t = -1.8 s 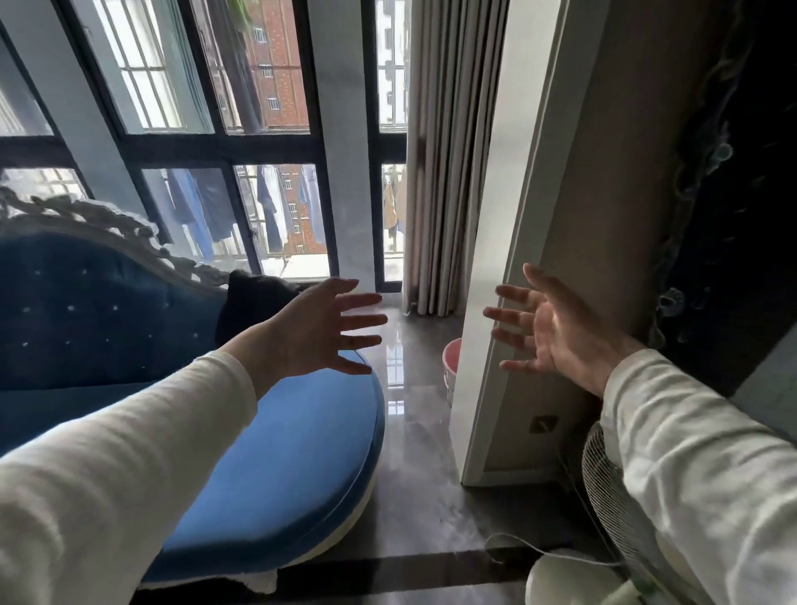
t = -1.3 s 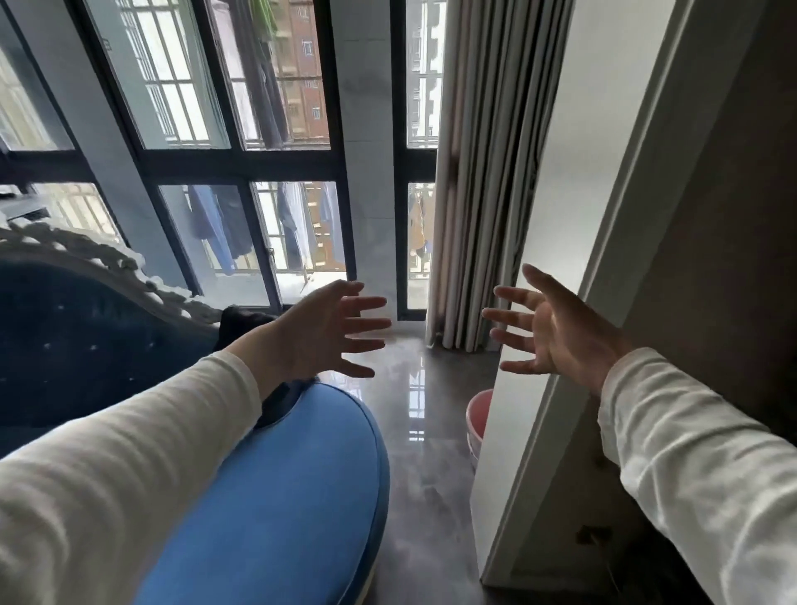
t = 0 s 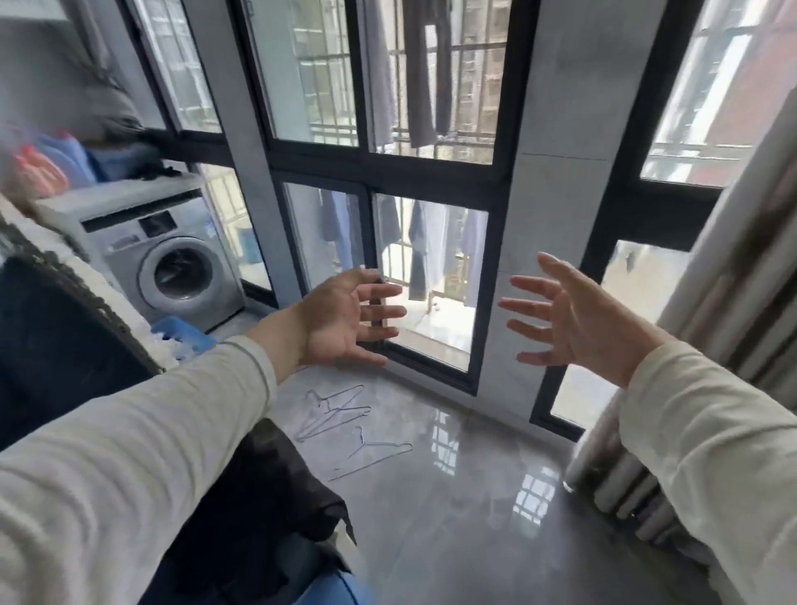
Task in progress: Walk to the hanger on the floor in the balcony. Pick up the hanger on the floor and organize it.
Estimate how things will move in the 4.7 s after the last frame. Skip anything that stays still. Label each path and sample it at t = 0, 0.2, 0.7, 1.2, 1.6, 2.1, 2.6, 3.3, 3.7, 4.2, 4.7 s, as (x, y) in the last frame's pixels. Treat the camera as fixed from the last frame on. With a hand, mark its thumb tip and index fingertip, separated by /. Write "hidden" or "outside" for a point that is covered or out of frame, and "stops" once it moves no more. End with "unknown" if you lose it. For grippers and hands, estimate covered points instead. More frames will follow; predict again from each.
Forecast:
light blue hanger: (370, 457) (370, 457) (370, 457) (370, 457) (370, 457) (370, 457) (370, 457) (370, 453) (372, 448) (348, 412) (335, 384)
left hand: (383, 278)/(404, 297) (384, 240)/(397, 258) (350, 227)/(361, 238) (320, 268)/(328, 275) (319, 316)/(326, 323) (331, 377)/(336, 379) (341, 428)/(345, 431) (353, 459)/(350, 455) (348, 462)/(348, 458) (319, 432)/(321, 431) (309, 405)/(310, 406)
right hand: (537, 260)/(506, 283) (501, 207)/(478, 233) (421, 196)/(409, 218) (365, 236)/(361, 253) (354, 287)/(352, 300) (359, 361)/(359, 369) (365, 415)/(366, 419) (379, 444)/(373, 440) (378, 437)/(377, 437) (363, 399)/(363, 399) (349, 368)/(351, 368)

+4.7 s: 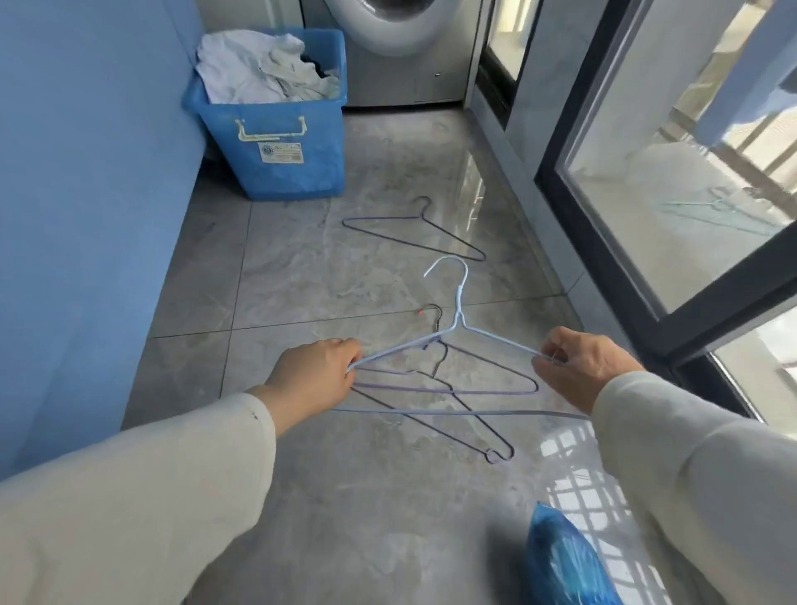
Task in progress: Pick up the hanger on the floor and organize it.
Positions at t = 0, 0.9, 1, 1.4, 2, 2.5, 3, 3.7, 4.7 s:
light blue hanger: (457, 368) (457, 345) (455, 350) (443, 355) (444, 361) (438, 393) (429, 398) (431, 273) (414, 206)
purple hanger with red-tipped hook: (441, 372) (441, 372) (441, 372) (441, 372) (443, 379) (435, 410) (427, 415) (425, 293) (414, 225)
purple hanger with small loops: (427, 405) (427, 405) (427, 405) (427, 405) (427, 405) (427, 405) (426, 411) (427, 291) (415, 224)
left hand: (351, 361)/(353, 363) (387, 351)/(381, 344) (386, 359)/(380, 353) (382, 363)/(377, 358) (388, 361)/(384, 361) (369, 379)/(377, 367) (360, 385)/(369, 376) (357, 277)/(372, 269) (369, 207)/(375, 207)
right hand: (538, 357)/(545, 359) (504, 343)/(510, 340) (499, 349)/(504, 346) (482, 359)/(488, 356) (493, 370)/(500, 369) (487, 420)/(493, 411) (480, 419)/(473, 408) (482, 296)/(480, 293) (455, 230)/(452, 229)

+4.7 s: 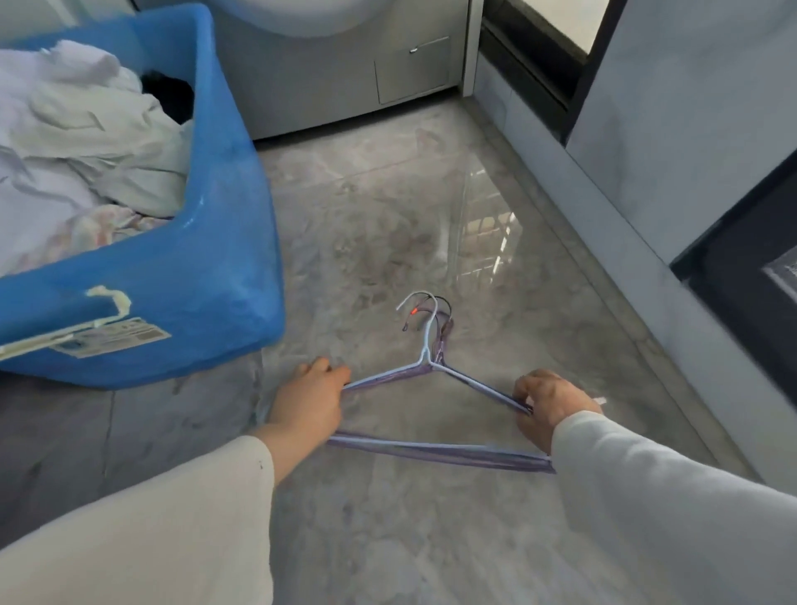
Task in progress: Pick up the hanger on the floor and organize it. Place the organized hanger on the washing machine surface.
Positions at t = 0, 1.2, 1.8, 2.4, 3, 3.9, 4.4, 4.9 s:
light blue hanger: (427, 404) (431, 453) (434, 278) hidden hidden hidden hidden hidden
purple hanger with red-tipped hook: (430, 412) (434, 461) (441, 298) hidden hidden hidden hidden hidden
purple hanger with small loops: (432, 410) (437, 460) (446, 297) hidden hidden hidden hidden hidden
plain purple hanger: (433, 413) (439, 456) (451, 291) hidden hidden hidden hidden hidden
left hand: (328, 394)/(342, 383) (320, 466)/(333, 448) (200, 326)/(211, 314) unknown
right hand: (519, 414)/(512, 408) (536, 447)/(530, 445) (697, 227)/(728, 233) unknown

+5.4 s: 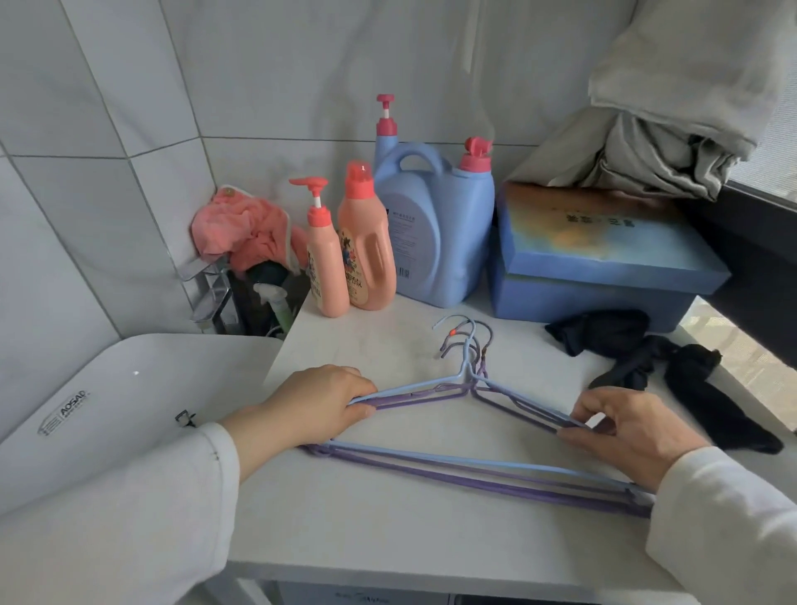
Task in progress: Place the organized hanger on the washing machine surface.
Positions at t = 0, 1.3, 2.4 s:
light blue hanger: (466, 419) (477, 417) (473, 438)
left hand: (373, 403)/(362, 407) (384, 401)/(389, 394) (374, 426)/(380, 415)
right hand: (560, 437)/(581, 438) (573, 436)/(597, 445) (568, 443)/(560, 438)

